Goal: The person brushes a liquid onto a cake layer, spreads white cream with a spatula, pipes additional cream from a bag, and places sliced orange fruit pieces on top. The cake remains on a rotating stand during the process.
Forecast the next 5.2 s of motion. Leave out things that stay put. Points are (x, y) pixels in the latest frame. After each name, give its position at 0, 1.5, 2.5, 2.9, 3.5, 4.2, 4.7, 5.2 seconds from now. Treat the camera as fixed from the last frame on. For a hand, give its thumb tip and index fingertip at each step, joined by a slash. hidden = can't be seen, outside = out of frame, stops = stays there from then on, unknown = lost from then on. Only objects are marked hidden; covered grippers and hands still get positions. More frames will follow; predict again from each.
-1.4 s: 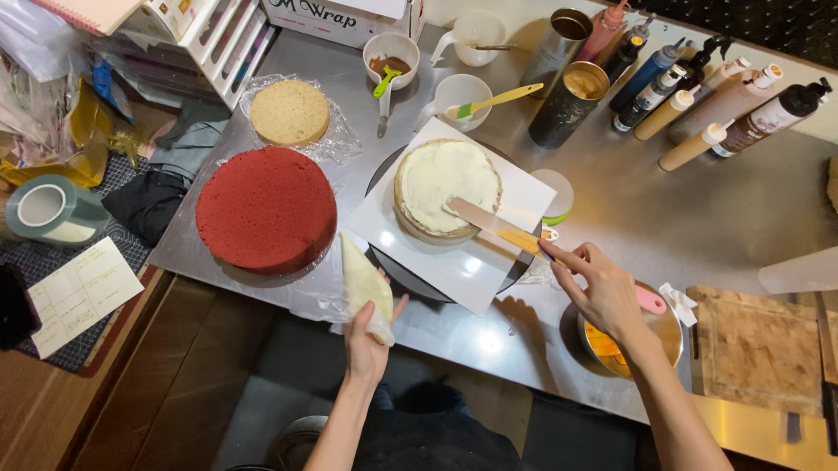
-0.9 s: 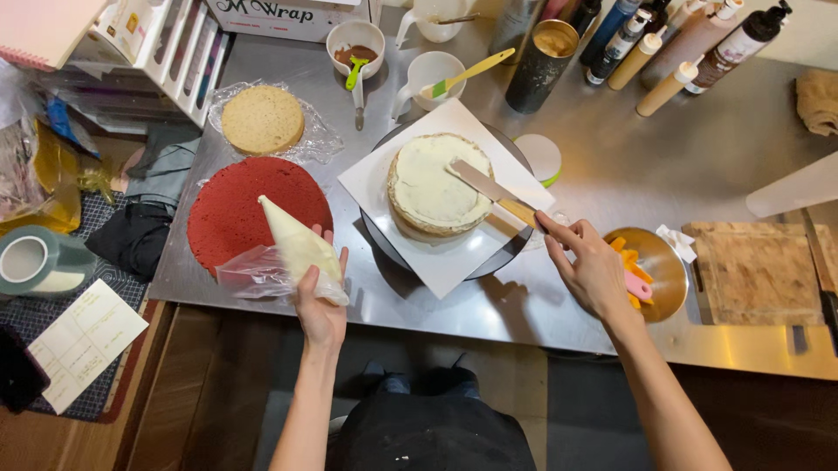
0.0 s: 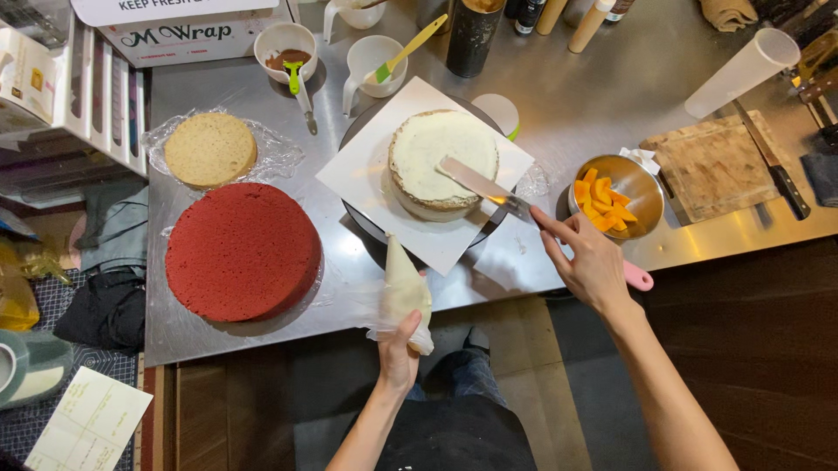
pink-handled icing spatula: (530, 213) (511, 157) (520, 177) (477, 125) (499, 115) (547, 221) (645, 189) (645, 186)
piping bag of white cream: (403, 294) (326, 238) (350, 293) (402, 280) (328, 255) (357, 271) (402, 271) outside
white frosted cake: (444, 162) (453, 146) (445, 151) (439, 157) (428, 154) (430, 161) (480, 152) (480, 152)
white square cake board: (426, 175) (430, 168) (433, 169) (435, 172) (432, 178) (434, 179) (468, 173) (468, 173)
dark round cake turntable: (424, 178) (428, 175) (426, 178) (430, 176) (431, 180) (428, 179) (458, 176) (458, 176)
left hand: (415, 317)/(404, 282) (341, 247)/(330, 231) (368, 296)/(337, 274) (419, 286)/(392, 264) (337, 261)/(319, 238) (377, 285)/(353, 252) (420, 295)/(383, 264) outside
right hand: (545, 238)/(536, 212) (516, 171)/(506, 149) (541, 183)/(512, 172) (495, 132)/(474, 121) (516, 126)/(502, 109) (578, 242)/(566, 222) (654, 193)/(665, 187) (648, 51)/(622, 66)

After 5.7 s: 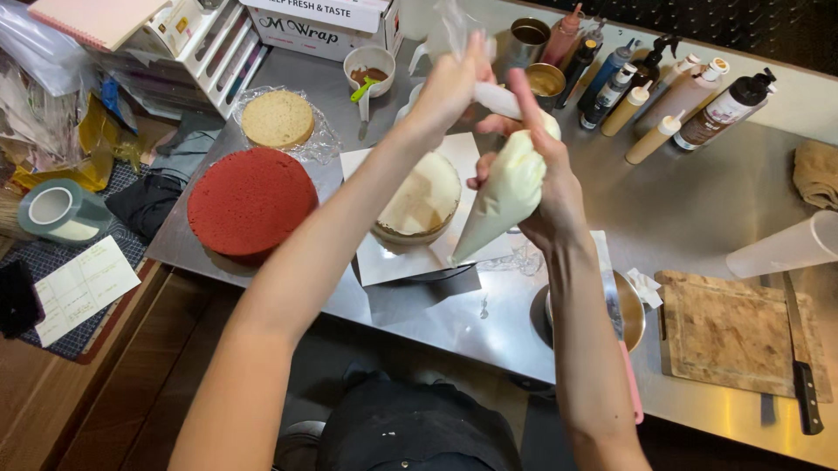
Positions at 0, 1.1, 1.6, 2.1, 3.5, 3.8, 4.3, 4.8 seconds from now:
piping bag of white cream: (511, 181) (490, 196) (490, 193) (494, 190) (521, 193) stops
white frosted cake: (419, 196) (405, 191) (405, 188) (405, 183) (424, 186) (425, 190) (419, 197) (409, 203)
white square cake board: (422, 213) (401, 196) (400, 200) (399, 202) (404, 199) (403, 197) (403, 201) (404, 204)
dark round cake turntable: (422, 216) (401, 197) (400, 199) (401, 202) stops
left hand: (476, 39)/(482, 76) (372, 286)/(376, 272) (343, 270)/(341, 256) (334, 261)/(328, 244) (263, 254)/(310, 242) (262, 261)/(309, 248) stops
right hand: (530, 129)/(510, 82) (516, 158)/(503, 181) (517, 156)/(504, 181) (523, 150)/(508, 179) (550, 152)/(539, 177) (550, 154)/(543, 173) (545, 157)/(540, 173) (538, 152)/(532, 172)

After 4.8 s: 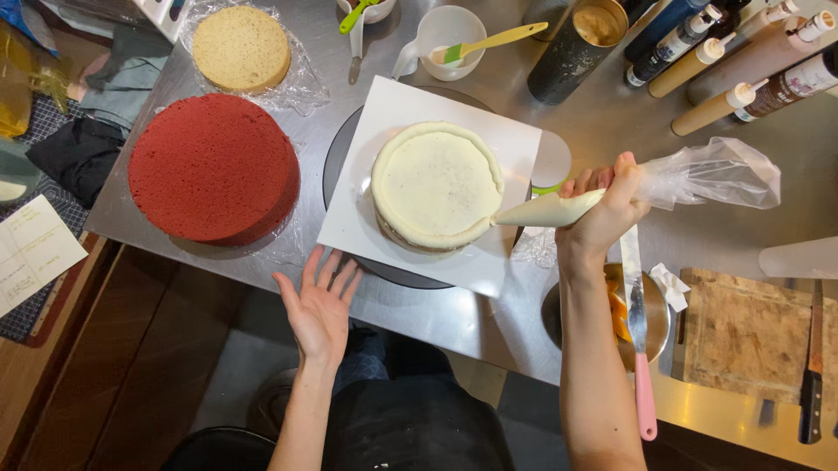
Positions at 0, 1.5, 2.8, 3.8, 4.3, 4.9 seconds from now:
pink-handled icing spatula: (638, 330) (638, 330) (638, 330) (640, 320) (714, 315) (711, 304)
piping bag of white cream: (587, 205) (644, 470) hidden hidden hidden hidden
white frosted cake: (437, 186) (456, 174) stops
white square cake board: (431, 186) (448, 184) stops
dark round cake turntable: (426, 188) (444, 185) stops
left hand: (272, 276)/(324, 245) (643, 462)/(652, 466) (621, 321)/(603, 315) (596, 366)/(579, 352) (579, 318)/(574, 298) (540, 272)/(517, 243)
right hand: (627, 154)/(614, 180) outside outside (649, 392)/(681, 372) (724, 352)/(744, 341) (602, 272)/(615, 269)

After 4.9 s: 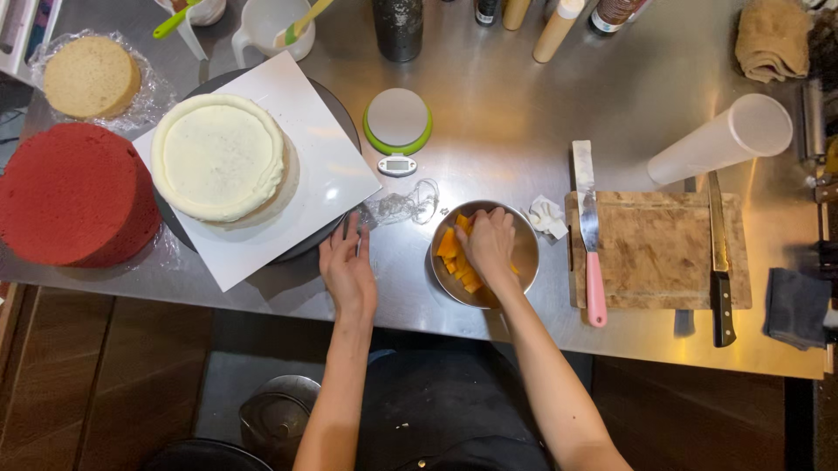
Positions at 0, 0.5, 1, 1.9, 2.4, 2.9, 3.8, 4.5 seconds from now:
orange fruit slice: hidden hidden hidden (448, 228) (266, 218) (181, 163) (202, 208) (214, 212)
left hand: (352, 239)/(334, 215) (359, 233)/(349, 209) (433, 256)/(428, 237) (426, 258)/(428, 243) (215, 245)/(229, 214) (73, 162)/(117, 140) (103, 208)/(106, 193) (162, 208)/(159, 200)
right hand: (456, 227)/(473, 221) (446, 254)/(451, 232) (454, 255)/(452, 235) (455, 232)/(445, 218) (245, 233)/(224, 199) (113, 175)/(115, 146) (185, 203)/(202, 201) (187, 201)/(194, 184)

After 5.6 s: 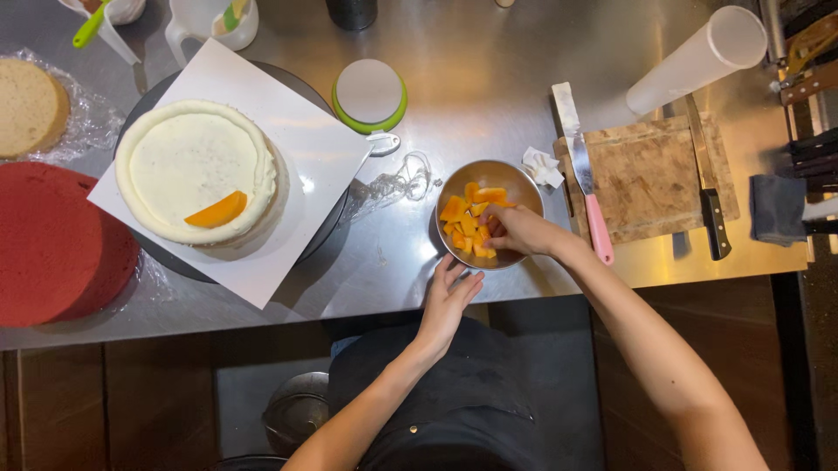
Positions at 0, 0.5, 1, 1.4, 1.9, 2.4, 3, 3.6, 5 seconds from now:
orange fruit slice: hidden (468, 250) (491, 207) (291, 167) (258, 189) (247, 180) (242, 171) stops
orange fruit slice: hidden hidden hidden hidden hidden hidden hidden (489, 221) (164, 221)
left hand: (469, 277)/(452, 256) (454, 263)/(440, 240) (438, 250)/(436, 235) (194, 237)/(173, 221) (209, 227)/(190, 207) (200, 215)/(186, 194) (453, 265)/(444, 248) (426, 279)/(437, 263) outside
right hand: (486, 244)/(485, 222) (468, 261)/(463, 252) (478, 216)/(477, 204) (260, 191)/(261, 175) (222, 213)/(206, 190) (245, 189)/(238, 161) (485, 218)/(489, 209) (469, 234)/(473, 210) (127, 241)/(127, 229)

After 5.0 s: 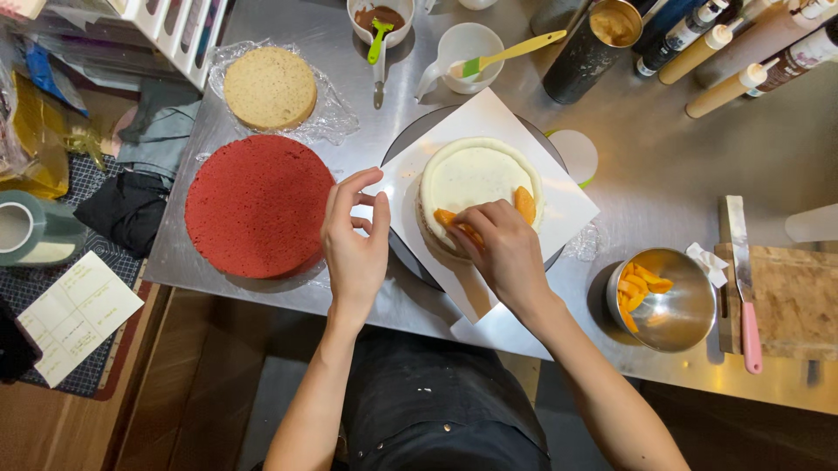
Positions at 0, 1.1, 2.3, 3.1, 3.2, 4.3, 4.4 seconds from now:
orange fruit slice: hidden hidden (568, 209) (501, 193) (495, 195) (488, 208) (488, 208)
left hand: (382, 198)/(378, 174) (638, 302)/(623, 280) (562, 218)/(564, 191) (367, 237)/(368, 222) (377, 239)/(382, 224) (640, 288)/(643, 279) (684, 291)/(683, 280)
right hand: (454, 234)/(460, 225) (651, 296)/(649, 274) (579, 224)/(590, 191) (512, 220)/(495, 190) (504, 226)/(496, 201) (741, 254)/(742, 245) (700, 286)/(706, 272)

